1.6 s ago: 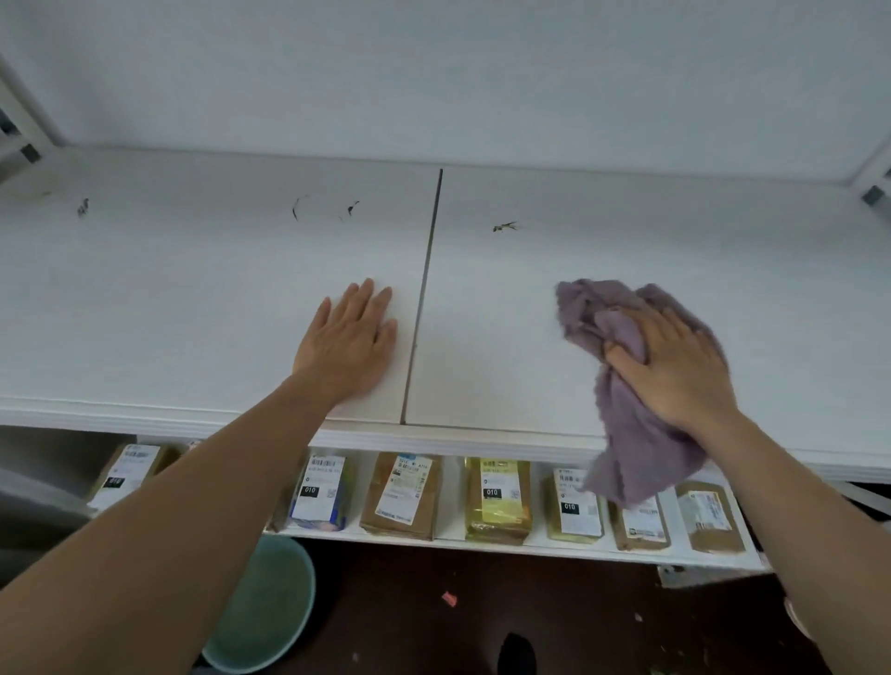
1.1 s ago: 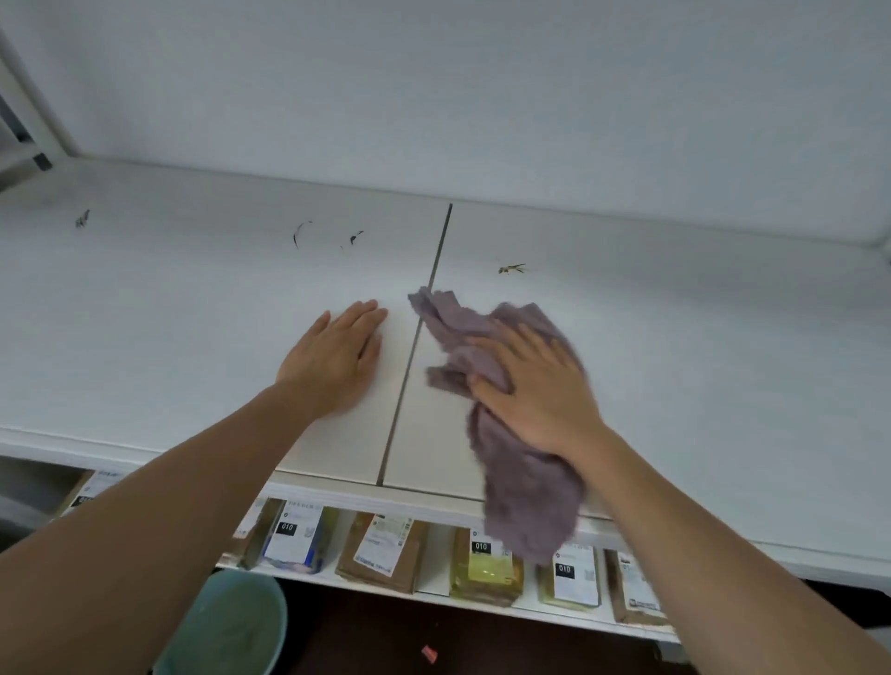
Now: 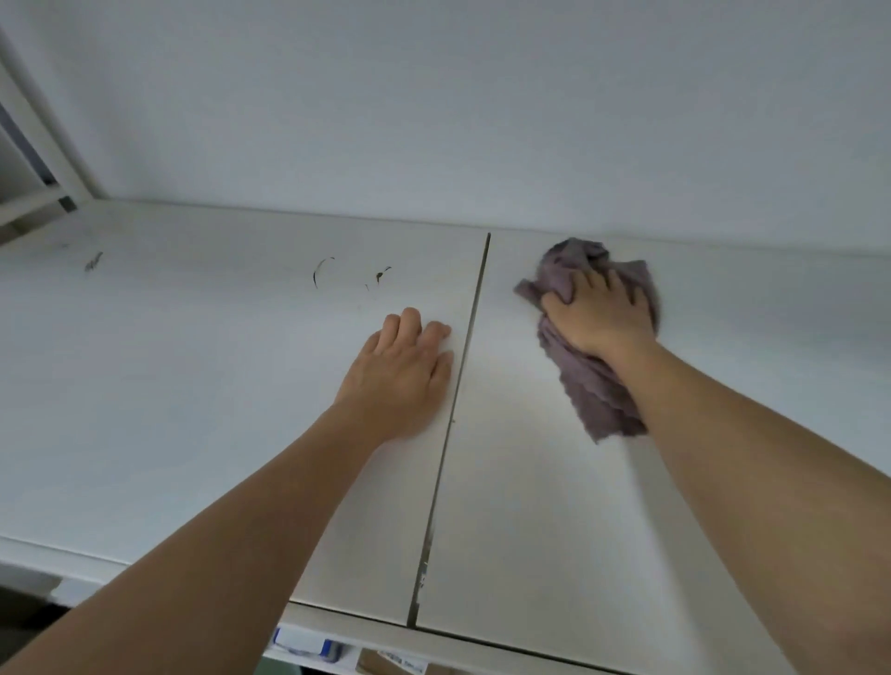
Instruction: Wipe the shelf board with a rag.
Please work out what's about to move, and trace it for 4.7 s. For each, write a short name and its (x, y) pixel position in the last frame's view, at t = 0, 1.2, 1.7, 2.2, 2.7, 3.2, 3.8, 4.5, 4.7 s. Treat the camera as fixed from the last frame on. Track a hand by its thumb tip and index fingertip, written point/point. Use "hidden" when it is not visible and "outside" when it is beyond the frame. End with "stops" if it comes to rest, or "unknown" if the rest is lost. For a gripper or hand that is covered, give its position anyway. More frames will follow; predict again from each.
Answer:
purple rag: (592, 331) (674, 292) (514, 292) (492, 363) (444, 449) (513, 523) (611, 560) (564, 502) (475, 507)
left hand: (447, 347)/(446, 322) (407, 306)/(430, 292) (381, 307)/(413, 302) (357, 378)/(398, 365) (260, 489)/(313, 448) (242, 498)/(299, 454) (288, 479)/(324, 430) (272, 473)/(316, 439) (267, 468)/(312, 436)
right hand: (552, 293)/(571, 273) (638, 251)/(679, 243) (476, 274)/(467, 256) (444, 359)/(441, 317) (379, 439)/(397, 384) (440, 488)/(493, 426) (527, 510)/(576, 456) (513, 433)/(549, 381) (420, 465)/(426, 398)

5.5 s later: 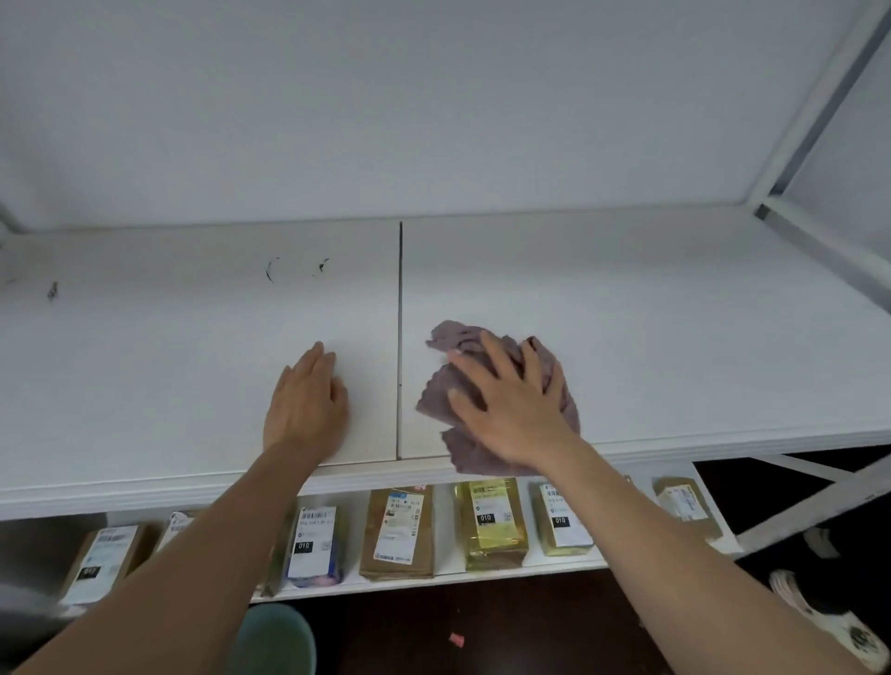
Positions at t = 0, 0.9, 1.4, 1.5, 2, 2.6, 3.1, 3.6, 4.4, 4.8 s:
purple rag: (494, 397) (509, 279) (452, 250) (471, 239) (428, 260) (434, 337) (439, 415) (606, 353) (594, 305) (592, 286)
left hand: (330, 375)/(328, 349) (371, 329)/(359, 298) (386, 303)/(368, 279) (386, 304)/(368, 279) (373, 303)/(369, 282) (353, 357)/(356, 321) (344, 379)/(355, 342) (348, 375)/(352, 334) (353, 367)/(361, 348) (486, 312)/(478, 313)
right hand: (455, 388)/(452, 350) (481, 275)/(478, 256) (431, 245)/(423, 229) (448, 235)/(449, 220) (394, 263)/(392, 244) (395, 331)/(390, 308) (399, 406)/(399, 372) (560, 334)/(583, 315) (557, 292)/(568, 278) (565, 272)/(557, 256)

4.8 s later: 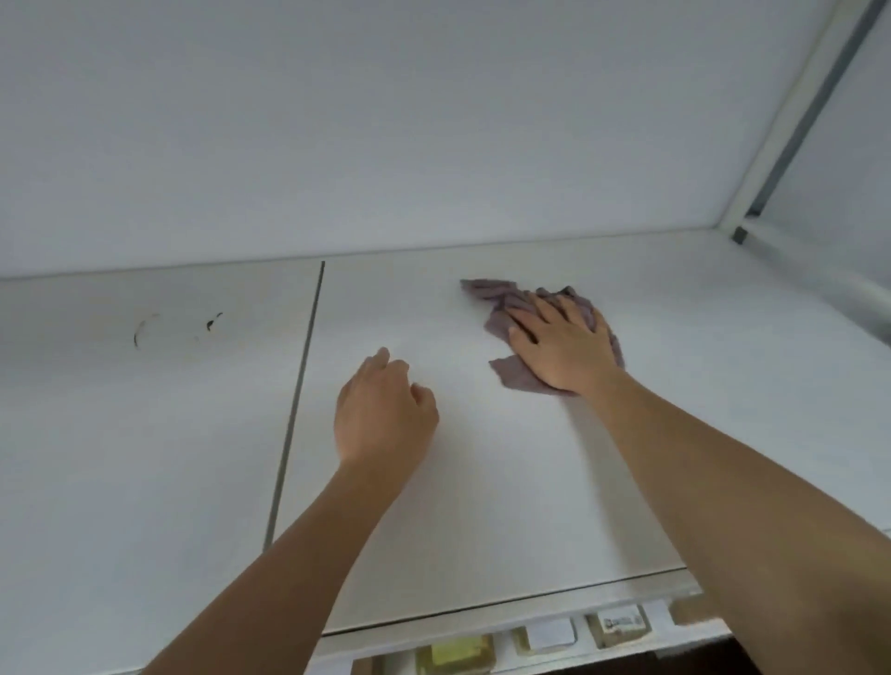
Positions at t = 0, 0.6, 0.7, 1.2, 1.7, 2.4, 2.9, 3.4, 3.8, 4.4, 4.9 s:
purple rag: (548, 337) (675, 284) (579, 278) (537, 359) (763, 470) (388, 529) (145, 561) (318, 320) (247, 390) (156, 388) (130, 346)
left hand: (407, 385)/(401, 383) (387, 334)/(370, 307) (353, 344)/(338, 323) (360, 386)/(339, 366) (234, 459)/(227, 433) outside outside outside outside outside outside
right hand: (514, 322)/(506, 299) (633, 274)/(640, 263) (544, 269)/(544, 255) (499, 356)/(486, 327) (703, 445)/(713, 412) (321, 509)/(354, 452) (83, 546)/(136, 466) (287, 306)/(320, 295) (210, 384)/(237, 338) (122, 390)/(125, 357) (77, 344)/(104, 320)

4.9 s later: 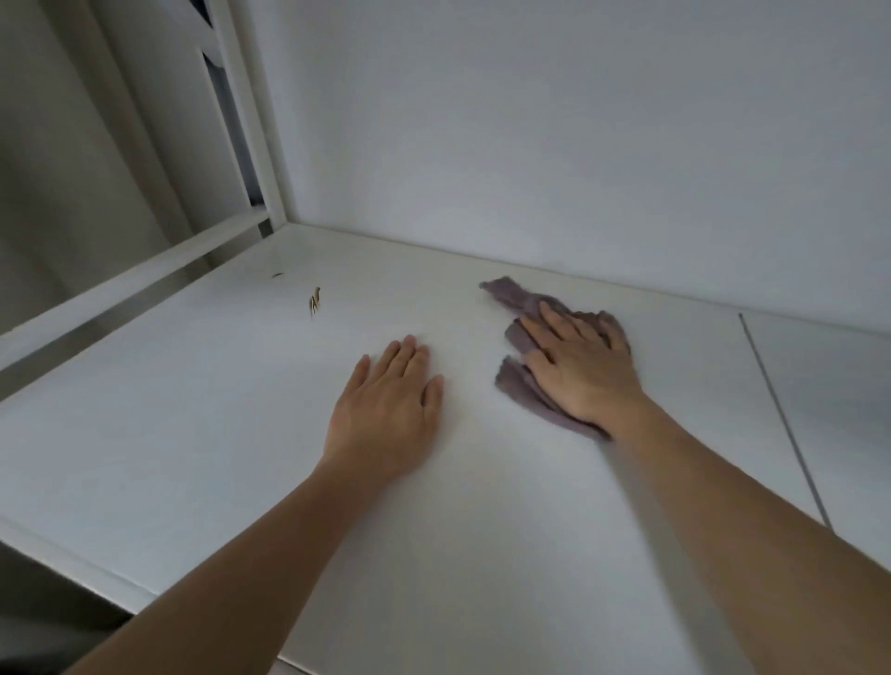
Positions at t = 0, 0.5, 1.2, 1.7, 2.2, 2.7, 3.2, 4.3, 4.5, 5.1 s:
purple rag: (560, 356) (676, 341) (578, 333) (714, 349) (569, 379) (534, 310) (711, 340) (485, 528) (562, 627) (416, 624)
left hand: (436, 373)/(422, 333) (416, 366)/(405, 331) (419, 365)/(402, 331) (424, 374)/(388, 334) (419, 376)/(391, 337) (428, 378)/(390, 339) (417, 379)/(388, 340) (280, 483)/(264, 416) (274, 487)/(263, 418) (270, 490)/(266, 421)
right hand: (530, 342)/(526, 316) (635, 318)/(641, 305) (543, 319)/(546, 306) (686, 335)/(695, 316) (542, 369)/(531, 338) (502, 297)/(517, 285) (678, 325)/(687, 308) (435, 502)/(462, 432) (523, 613)/(531, 511) (358, 593)/(392, 503)

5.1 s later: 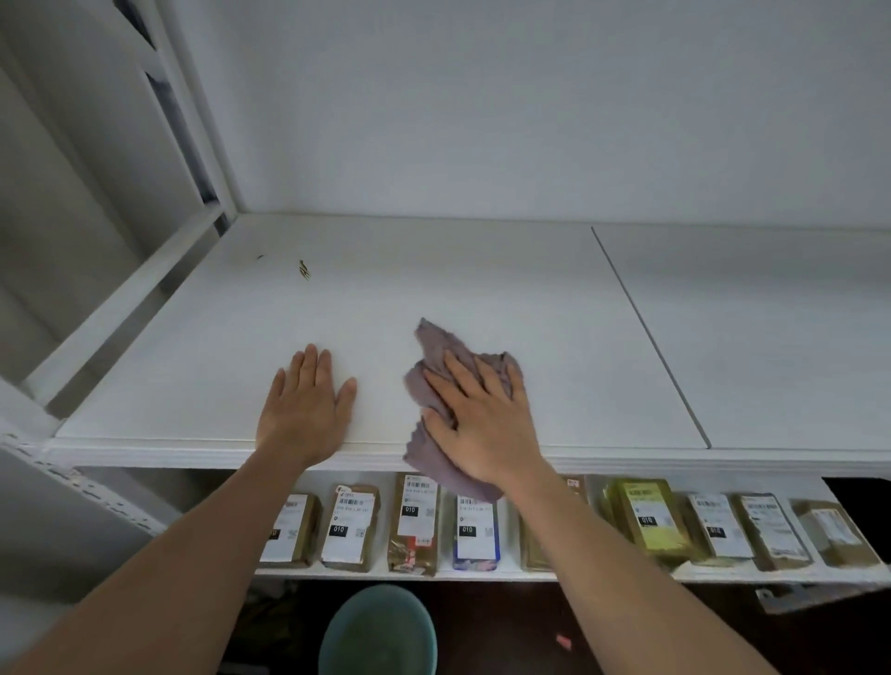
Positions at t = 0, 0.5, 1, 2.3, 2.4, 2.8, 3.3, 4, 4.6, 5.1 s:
purple rag: (459, 411) (575, 368) (570, 335) (425, 304) (491, 279) (387, 271) (443, 244) (422, 238) (380, 291) (294, 324)
left hand: (348, 379)/(321, 347) (345, 375)/(323, 344) (281, 347)/(281, 329) (254, 304)/(244, 308) (261, 305)/(235, 293) (268, 301)/(247, 284) (247, 294)/(225, 283) (208, 303)/(212, 278) (198, 323)/(194, 300) (194, 345)/(186, 330)
right hand: (428, 401)/(426, 363) (533, 350)/(556, 330) (537, 329)/(548, 305) (408, 302)/(404, 283) (459, 275)/(468, 265) (359, 270)/(362, 252) (415, 237)/(434, 229) (396, 234)/(411, 222) (359, 286)/(355, 270) (259, 329)/(257, 297)

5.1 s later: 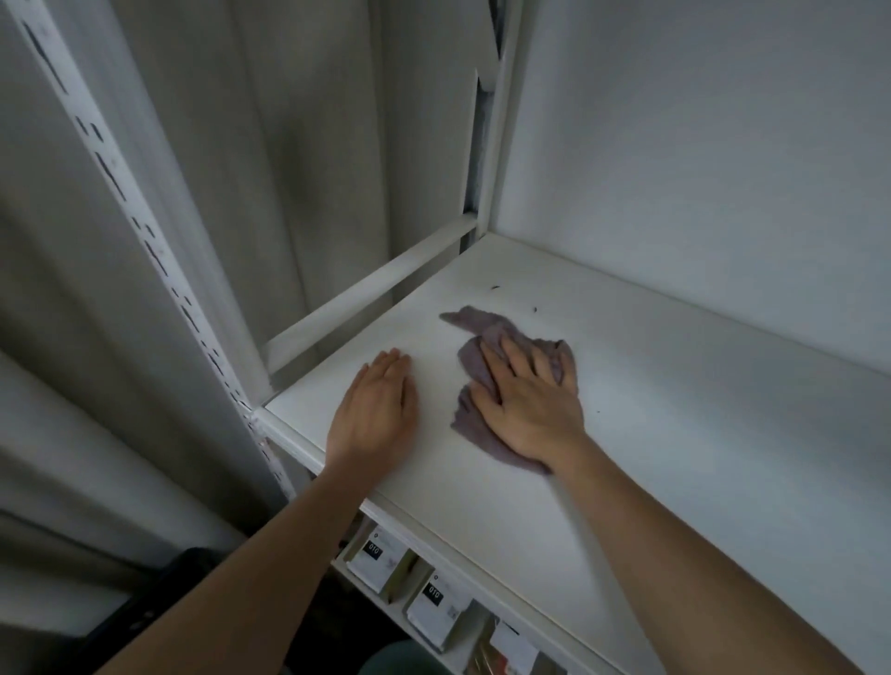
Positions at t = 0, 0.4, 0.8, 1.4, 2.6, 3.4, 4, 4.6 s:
purple rag: (510, 387) (662, 400) (526, 506) (691, 403) outside (772, 447) (886, 567) (441, 450)
left hand: (409, 373)/(406, 348) (391, 427)/(379, 374) (392, 426)/(378, 380) (429, 420)/(383, 381) (540, 507)/(545, 445) (488, 430)/(495, 440) (409, 448)/(417, 421) (256, 474)/(267, 465)
right hand: (474, 379)/(483, 338) (627, 382)/(643, 356) (504, 506)/(488, 452) (647, 387)/(678, 366) outside (740, 431)/(754, 399) (854, 544)/(887, 514) (380, 441)/(427, 382)

